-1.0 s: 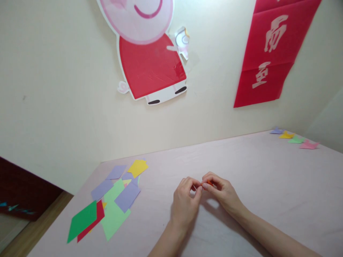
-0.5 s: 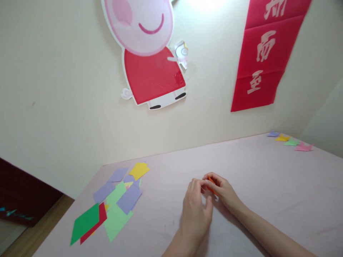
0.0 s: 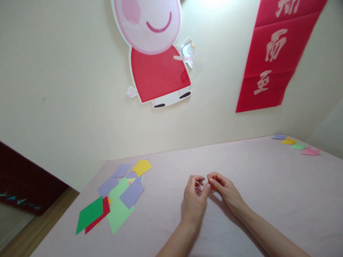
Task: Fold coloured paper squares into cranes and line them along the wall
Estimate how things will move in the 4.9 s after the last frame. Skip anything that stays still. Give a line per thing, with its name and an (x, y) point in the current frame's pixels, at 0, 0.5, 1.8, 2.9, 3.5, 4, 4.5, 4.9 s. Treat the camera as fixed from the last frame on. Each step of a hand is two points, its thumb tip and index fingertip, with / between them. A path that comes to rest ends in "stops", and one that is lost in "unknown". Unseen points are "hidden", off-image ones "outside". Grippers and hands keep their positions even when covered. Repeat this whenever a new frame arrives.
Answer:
orange paper crane: (212, 187) (207, 184) (200, 180) (204, 180) (201, 174) stops
left hand: (208, 183)/(206, 180) (201, 178)/(202, 182) (198, 175)/(197, 183) (203, 180)/(203, 185) (200, 178)/(200, 177) (201, 179)/(198, 176) (202, 178)/(202, 180) (203, 178)/(203, 180)
right hand: (209, 178)/(209, 182) (205, 177)/(208, 184) (206, 179)/(202, 180) (205, 177)/(208, 174) (205, 177)/(204, 179) (204, 177)/(207, 179) (203, 178)/(205, 181) (203, 177)/(204, 177)

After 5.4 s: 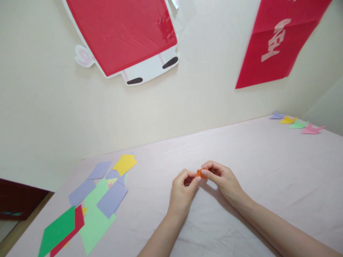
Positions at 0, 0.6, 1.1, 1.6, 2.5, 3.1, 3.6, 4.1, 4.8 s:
orange paper crane: (200, 174) (201, 175) (201, 176) (198, 176) (196, 174) (196, 178) (198, 181) (196, 178) (196, 176)
left hand: (201, 176)/(201, 180) (205, 179)/(204, 185) (207, 182)/(205, 187) (204, 181)/(202, 186) (202, 179)/(205, 181) (190, 173)/(192, 169) (197, 181)/(198, 176) (194, 181)/(196, 174) (196, 178)/(194, 167)
right hand: (201, 171)/(202, 174) (201, 172)/(205, 175) (202, 169)/(205, 174) (202, 170)/(199, 173) (201, 170)/(201, 174) (202, 175)/(202, 179) (201, 175)/(200, 176) (203, 177)/(201, 179) (202, 176)/(196, 178)

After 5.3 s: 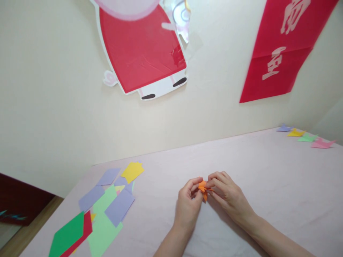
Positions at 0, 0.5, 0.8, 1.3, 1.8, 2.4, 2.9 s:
orange paper crane: (203, 189) (204, 190) (256, 155) hidden hidden (340, 150) (340, 150)
left hand: (204, 189)/(204, 180) (204, 192)/(207, 179) (203, 190)/(204, 178) (202, 187)/(205, 184) (204, 186)/(205, 185) (203, 188)/(207, 186) (175, 196)/(181, 187)
right hand: (210, 187)/(205, 190) (208, 189)/(205, 192) (260, 158)/(258, 160) unknown

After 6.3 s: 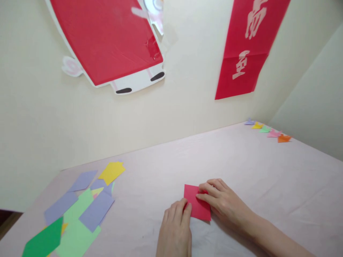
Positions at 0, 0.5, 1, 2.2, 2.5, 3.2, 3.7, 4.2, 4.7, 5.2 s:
red paper square: (197, 202) (190, 197) stops
left hand: (181, 222)/(190, 205) (190, 230)/(184, 207) (207, 232)/(196, 205) (216, 239)/(198, 216) (220, 245)/(198, 213) (212, 235)/(193, 204) (211, 233)/(194, 202) (209, 233)/(194, 203) (202, 229)/(189, 207) (185, 233)/(178, 215)
right hand: (204, 199)/(196, 202) (194, 191)/(197, 196) (193, 187)/(190, 190) (193, 186)/(190, 191) (194, 186)/(190, 190) (193, 187)/(190, 191) (198, 194)/(191, 185) (212, 183)/(203, 173) (198, 192)/(191, 183) (199, 198)/(191, 187)

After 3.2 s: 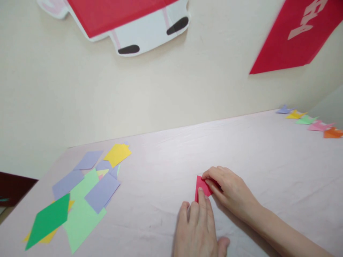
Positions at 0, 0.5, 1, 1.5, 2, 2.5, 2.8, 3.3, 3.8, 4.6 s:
red paper square: (203, 189) (205, 187) (206, 187) (205, 188) (205, 188) (213, 201) (213, 199) (209, 193) (208, 192) (206, 190)
left hand: (228, 234)/(207, 198) (228, 232)/(209, 196) (225, 232)/(209, 197) (217, 227)/(203, 201) (197, 226)/(189, 208) (210, 222)/(208, 187) (218, 225)/(207, 193) (212, 224)/(202, 195) (195, 198)/(200, 205) (231, 238)/(213, 202)
right hand: (209, 180)/(205, 184) (215, 188)/(207, 177) (232, 177)/(222, 165) (215, 186)/(207, 175) (216, 193)/(206, 180) (217, 190)/(217, 200) (223, 184)/(216, 192) (221, 194)/(222, 202) (216, 188)/(222, 199) (212, 182)/(210, 188)

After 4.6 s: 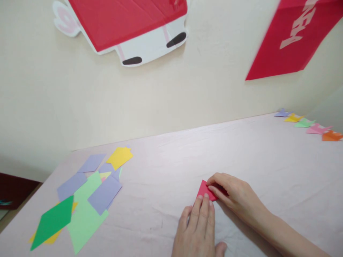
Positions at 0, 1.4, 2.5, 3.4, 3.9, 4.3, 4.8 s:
left hand: (230, 240)/(213, 205) (229, 236)/(212, 202) (210, 228)/(200, 207) (203, 215)/(206, 197) (208, 219)/(201, 191) (216, 233)/(207, 198) (222, 240)/(206, 198)
right hand: (212, 185)/(209, 190) (216, 196)/(208, 188) (223, 196)/(211, 187) (217, 192)/(217, 202) (214, 195)/(216, 201) (210, 185)/(207, 186) (209, 185)/(205, 189)

